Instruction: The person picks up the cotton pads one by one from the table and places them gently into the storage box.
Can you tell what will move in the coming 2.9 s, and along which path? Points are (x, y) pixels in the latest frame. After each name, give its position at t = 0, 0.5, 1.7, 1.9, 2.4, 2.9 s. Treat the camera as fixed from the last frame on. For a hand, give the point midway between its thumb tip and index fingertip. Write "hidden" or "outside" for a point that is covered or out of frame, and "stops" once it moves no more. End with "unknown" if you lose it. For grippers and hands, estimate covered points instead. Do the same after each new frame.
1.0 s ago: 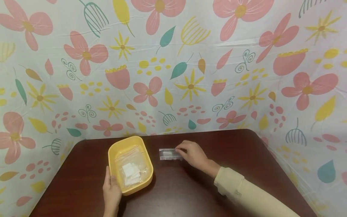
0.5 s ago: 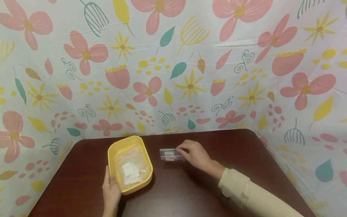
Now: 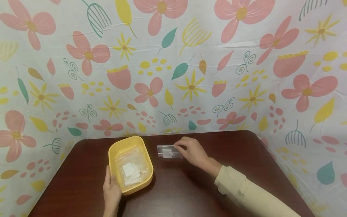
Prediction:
small clear packet with cotton pad: (169, 151) (158, 145) (126, 152) (127, 152) (130, 161) (129, 162)
right hand: (179, 147) (169, 141) (136, 147) (136, 147) (142, 160) (143, 163)

